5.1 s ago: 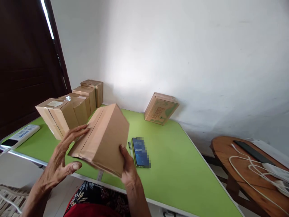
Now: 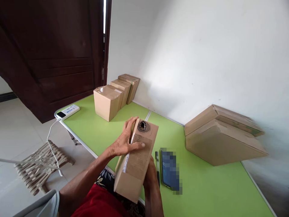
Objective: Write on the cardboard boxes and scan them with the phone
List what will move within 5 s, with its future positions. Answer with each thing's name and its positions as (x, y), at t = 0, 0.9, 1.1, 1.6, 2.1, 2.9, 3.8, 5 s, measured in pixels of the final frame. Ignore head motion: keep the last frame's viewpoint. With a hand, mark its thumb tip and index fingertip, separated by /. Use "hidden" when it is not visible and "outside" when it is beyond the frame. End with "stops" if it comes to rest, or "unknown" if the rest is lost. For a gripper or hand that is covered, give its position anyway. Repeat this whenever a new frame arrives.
long cardboard box with a white label: (136, 160) (143, 169) (144, 167) (135, 161) (135, 161) (135, 165) (136, 166) (131, 165)
smartphone: (170, 170) (170, 170) (170, 170) (170, 170) (170, 170) (170, 170) hidden (168, 164)
black and clear pen: (158, 166) hidden hidden hidden (156, 163) (176, 156) (195, 157) (149, 155)
left hand: (145, 148)/(137, 118) (150, 138)/(149, 125) (143, 134)/(141, 122) (133, 129)/(127, 116) (134, 140)/(125, 116) (141, 147)/(133, 117) (141, 148)/(134, 118) (132, 138)/(127, 118)

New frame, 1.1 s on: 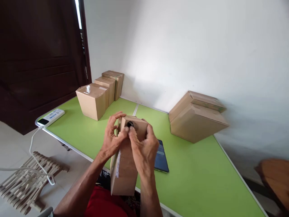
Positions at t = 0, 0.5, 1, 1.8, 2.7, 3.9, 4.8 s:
long cardboard box with a white label: (126, 157) (121, 154) (121, 154) (121, 157) (121, 158) (118, 158) (112, 168)
smartphone: (161, 157) (161, 157) (161, 157) (161, 157) hidden (157, 150) (148, 154)
black and clear pen: hidden hidden (147, 152) (156, 142) (171, 139) (139, 146) (139, 146)
left hand: (127, 127)/(125, 116) (118, 124)/(113, 113) (121, 134)/(111, 112) (128, 139)/(119, 113) (128, 140)/(120, 113) (118, 133)/(114, 115) unknown
right hand: (131, 126)/(137, 120) (138, 142)/(139, 141) (150, 163)/(147, 165) (135, 128)/(137, 128) (144, 125)/(145, 128) (152, 155)/(164, 159) (145, 164)/(143, 150)

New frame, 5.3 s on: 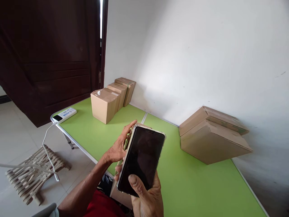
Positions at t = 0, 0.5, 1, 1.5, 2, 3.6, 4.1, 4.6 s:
long cardboard box with a white label: (120, 181) (127, 172) (132, 164) (132, 162) (137, 166) (235, 150) hidden hidden
smartphone: (141, 161) (142, 164) (170, 169) (155, 159) (152, 158) stops
right hand: (130, 173)/(133, 158) (133, 175)/(136, 162) (174, 167)/(172, 166) (158, 157)/(157, 160) (154, 157)/(156, 158) (237, 164)/(211, 161) unknown

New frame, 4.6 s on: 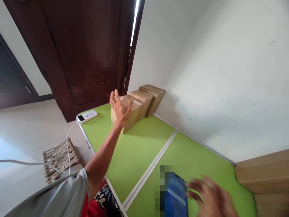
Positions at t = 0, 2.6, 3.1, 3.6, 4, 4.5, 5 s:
taped cardboard box with a torn corner: (126, 115) (115, 159) (140, 182) (133, 192) (126, 193) (129, 202) (129, 202)
right hand: (188, 164)/(186, 163) (116, 196)/(131, 183) unknown

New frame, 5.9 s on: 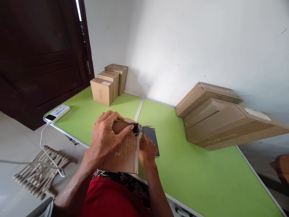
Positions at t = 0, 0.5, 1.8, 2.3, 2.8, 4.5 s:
taped cardboard box with a torn corner: (121, 149) (121, 148) (121, 149) (122, 148) (122, 147) (113, 150)
smartphone: (151, 140) (151, 140) (151, 140) (151, 140) (151, 140) (139, 162)
black and clear pen: (141, 134) hidden (175, 150) (201, 145) hidden hidden
left hand: (129, 125)/(125, 124) (129, 124)/(125, 123) (119, 122)/(126, 122) (120, 122)/(126, 122) stops

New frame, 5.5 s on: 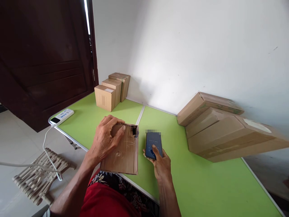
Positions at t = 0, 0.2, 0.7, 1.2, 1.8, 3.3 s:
taped cardboard box with a torn corner: (121, 151) (121, 151) (121, 152) (117, 156) (170, 141) (199, 148)
smartphone: (154, 145) (150, 144) (148, 147) stops
left hand: (122, 126)/(125, 125) (122, 127)/(125, 126) (122, 128)/(126, 127) (119, 133)/(122, 129) (138, 161)/(140, 137) (112, 95)/(106, 88)
right hand: (151, 144)/(152, 144) (149, 142)/(150, 144) (150, 149)/(152, 151) (136, 158)/(118, 159) (180, 161)/(174, 148) (156, 143)/(157, 141)

